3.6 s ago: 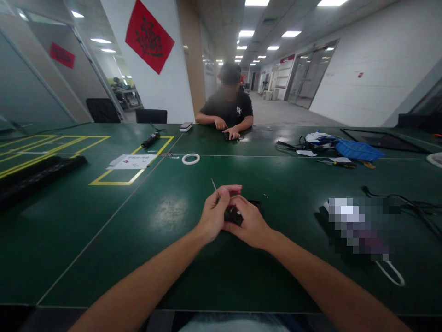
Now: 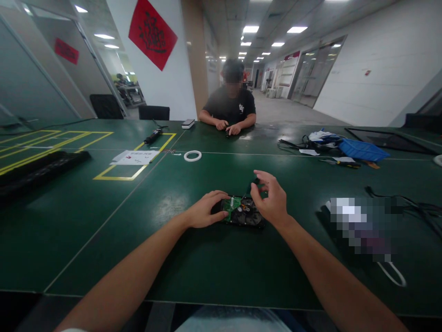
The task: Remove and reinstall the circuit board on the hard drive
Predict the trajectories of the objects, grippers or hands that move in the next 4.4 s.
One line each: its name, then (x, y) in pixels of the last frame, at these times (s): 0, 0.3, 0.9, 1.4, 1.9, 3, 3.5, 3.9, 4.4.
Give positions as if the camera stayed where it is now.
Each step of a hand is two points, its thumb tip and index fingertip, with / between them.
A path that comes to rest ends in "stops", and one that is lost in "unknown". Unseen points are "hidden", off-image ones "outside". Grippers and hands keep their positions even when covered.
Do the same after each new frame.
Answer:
screwdriver with dark green handle: (255, 185) (253, 185) (251, 184) (245, 186) (248, 185) (254, 185) stops
left hand: (227, 215)/(233, 198) (228, 216)/(234, 202) (227, 214)/(235, 202) (227, 214)/(235, 202) (227, 214)/(234, 201) (229, 229)/(235, 202) stops
right hand: (253, 186)/(256, 176) (251, 187)/(252, 175) (248, 187)/(251, 177) (243, 189)/(245, 175) (242, 191)/(250, 174) (249, 189)/(252, 177) stops

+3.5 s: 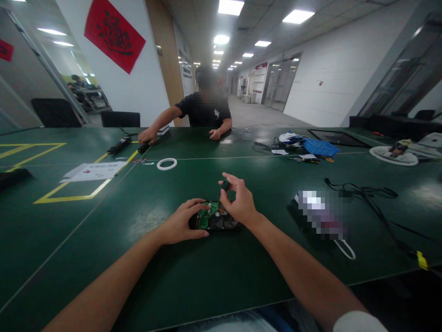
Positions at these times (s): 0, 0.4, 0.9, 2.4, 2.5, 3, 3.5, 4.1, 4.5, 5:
screwdriver with dark green handle: (224, 186) (225, 186) (223, 188) (251, 191) (249, 191) (248, 193) (238, 199) (234, 202) (245, 192) (233, 190)
left hand: (206, 235)/(210, 208) (206, 235)/(211, 208) (206, 237)/(210, 207) (215, 216)/(211, 204) (224, 226)/(218, 199) (214, 244)/(220, 207) (214, 250)/(220, 211) stops
right hand: (223, 191)/(226, 178) (222, 190)/(226, 178) (220, 192)/(225, 179) (247, 192)/(249, 194) (246, 194)/(248, 195) (241, 197)/(242, 197) (224, 202)/(225, 201) (219, 205)/(221, 202) (231, 183)/(233, 186) (231, 174)/(230, 182)

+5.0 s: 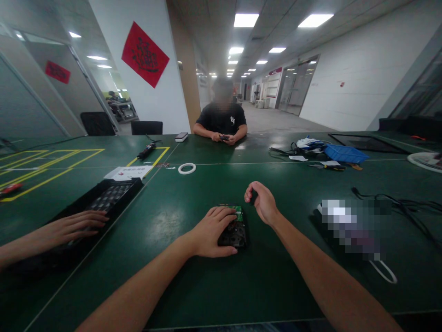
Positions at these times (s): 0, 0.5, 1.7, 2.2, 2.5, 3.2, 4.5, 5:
screwdriver with dark green handle: (253, 196) (250, 194) (243, 193) (248, 193) (245, 196) (248, 195) (249, 195) (245, 197)
right hand: (252, 181)/(251, 189) (252, 181)/(250, 189) (245, 184)/(241, 190) (252, 182)/(245, 190) (246, 185)/(243, 190) (251, 185)/(244, 190) (252, 186)/(247, 188) (248, 189)/(245, 190)

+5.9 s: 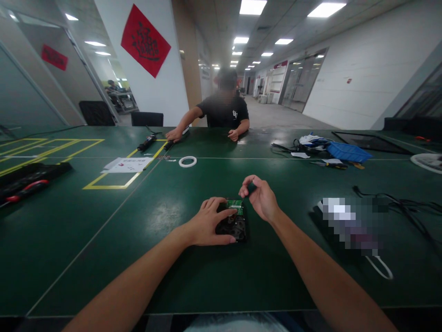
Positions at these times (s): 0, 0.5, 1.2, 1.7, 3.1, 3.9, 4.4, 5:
hard drive with green circuit board: (232, 221) (231, 221) (232, 221) (232, 221) (232, 220) (235, 216) (229, 207) (228, 206)
screwdriver with dark green handle: (250, 189) (251, 188) (248, 190) (248, 192) (252, 190) (271, 190) (268, 192) (254, 193)
left hand: (233, 243)/(238, 210) (233, 243)/(239, 210) (234, 243)/(239, 211) (234, 243)/(239, 210) (233, 243)/(238, 210) (256, 235)/(242, 212) (219, 228)/(233, 210) (227, 222)/(232, 204)
right hand: (254, 179)/(246, 183) (256, 178)/(244, 182) (250, 181)/(251, 181) (250, 181)/(249, 183) (240, 186)/(245, 188) (267, 194)/(267, 193) (263, 195)/(265, 196) (248, 195)/(248, 196)

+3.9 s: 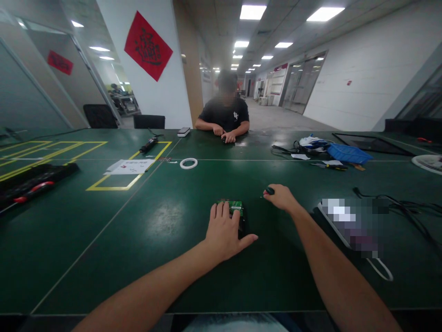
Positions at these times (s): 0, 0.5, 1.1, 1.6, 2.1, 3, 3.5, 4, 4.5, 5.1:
hard drive with green circuit board: (235, 218) (229, 209) stops
screwdriver with dark green handle: (271, 192) (268, 194) (254, 195) (241, 205) (257, 184) (248, 185) (247, 185) (247, 185) (242, 189) (248, 187)
left hand: (256, 236)/(242, 213) (220, 230)/(233, 212) (228, 224)/(232, 206) stops
right hand: (267, 196)/(267, 195) (263, 197)/(265, 198) (248, 197)/(248, 198) (239, 207)/(236, 205) (253, 185)/(253, 178) (245, 189)/(249, 176) (244, 190)/(249, 177) (244, 190)/(249, 177) (240, 194)/(241, 181) (243, 188)/(247, 179)

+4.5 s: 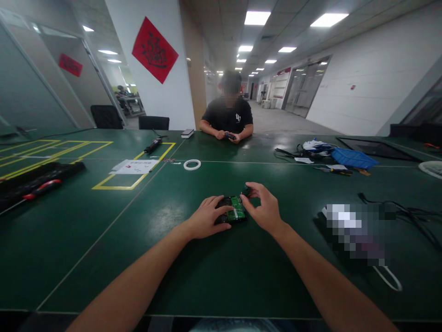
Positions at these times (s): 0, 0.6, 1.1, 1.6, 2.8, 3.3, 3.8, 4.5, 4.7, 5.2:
right hand: (244, 196)/(246, 183) (248, 191)/(251, 182) (250, 192)/(248, 181) (248, 193)/(250, 182) (250, 192)/(251, 182) (248, 193)/(250, 184) (249, 193)/(250, 185) (250, 192)/(251, 181) (248, 192)/(254, 183) (247, 191)/(257, 182)

